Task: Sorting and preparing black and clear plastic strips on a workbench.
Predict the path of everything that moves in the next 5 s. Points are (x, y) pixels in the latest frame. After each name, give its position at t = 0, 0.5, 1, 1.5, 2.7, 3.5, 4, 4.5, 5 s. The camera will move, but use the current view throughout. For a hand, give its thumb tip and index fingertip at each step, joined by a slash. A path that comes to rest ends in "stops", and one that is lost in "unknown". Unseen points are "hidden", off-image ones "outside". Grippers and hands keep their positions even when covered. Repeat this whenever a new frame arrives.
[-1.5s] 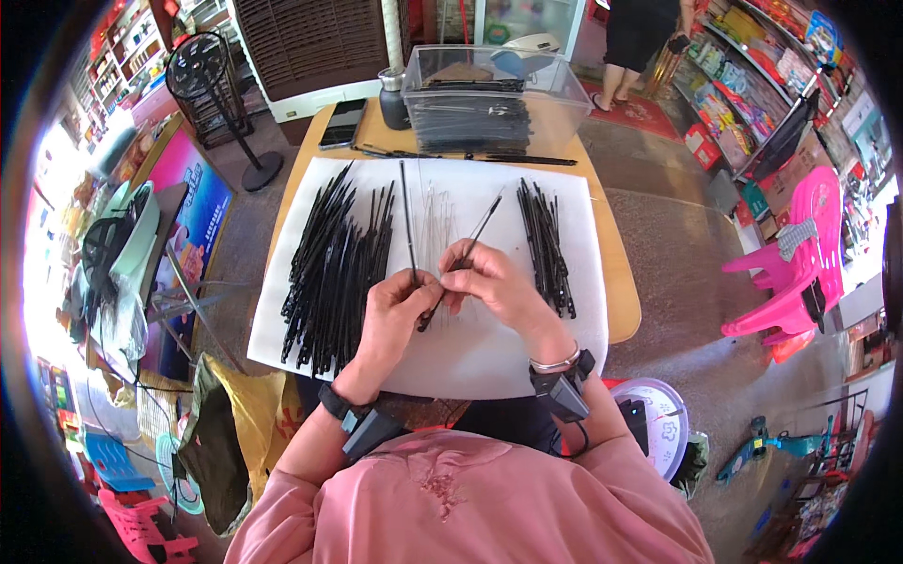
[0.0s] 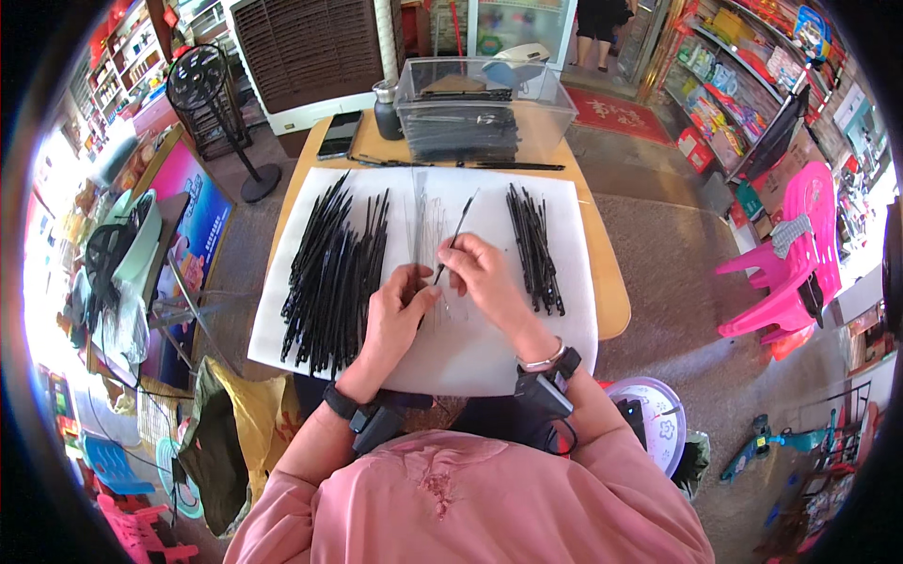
black hinged plastic strip: (442, 268) (549, 226) hidden hidden hidden hidden hidden hidden hidden
black hinged plastic strip: hidden hidden (385, 262) (382, 267) (361, 271) (468, 316) (435, 249) (438, 267) (439, 274)
left hand: (432, 289)/(427, 276) (399, 308)/(389, 292) (375, 310)/(369, 305) (360, 300)/(357, 278) (365, 315)/(365, 296) (416, 353)/(419, 340) (440, 308)/(444, 303) (433, 300)/(440, 282) (431, 303)/(437, 280)
right hand: (439, 259)/(444, 262) (538, 226)/(550, 217) (444, 286)/(446, 276) (386, 272)/(389, 278) (367, 307)/(370, 309) (484, 276)/(494, 271) (467, 261)/(464, 254) (464, 237)/(460, 242) (452, 256)/(450, 262)

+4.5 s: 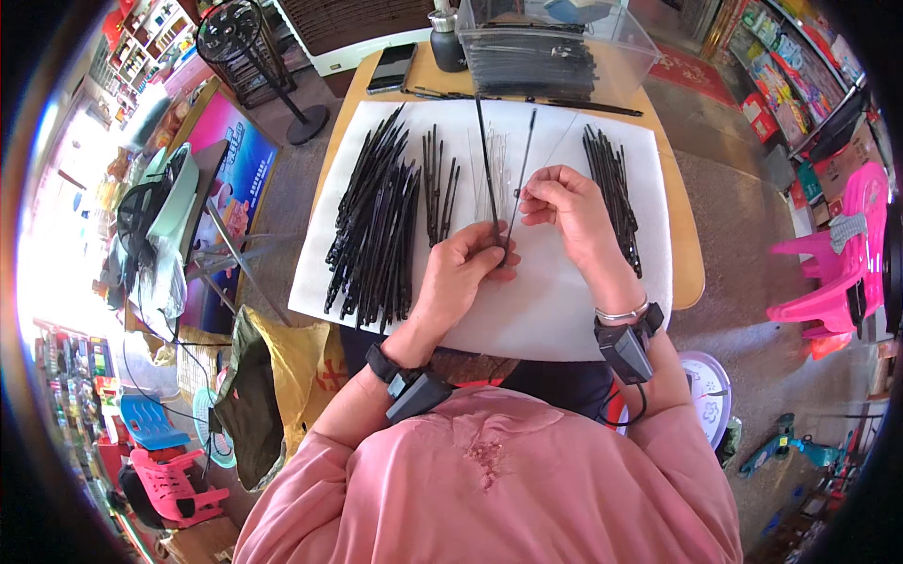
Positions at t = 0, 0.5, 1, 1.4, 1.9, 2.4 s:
black hinged plastic strip: (504, 211) (506, 219) (513, 223) (489, 217) (498, 226) (501, 231)
thin clear strip: (546, 159) (530, 173) (525, 177) (522, 159) hidden hidden
left hand: (497, 248)/(505, 228) (495, 252)/(502, 226) (499, 256)/(507, 230) (483, 243)/(480, 247) (490, 235)/(492, 233) (499, 235)/(501, 221)
right hand: (535, 180)/(530, 184) (521, 200)/(518, 206) (518, 202)/(513, 205) (514, 208)/(504, 203) (512, 214)/(502, 209) (512, 198)/(509, 211)

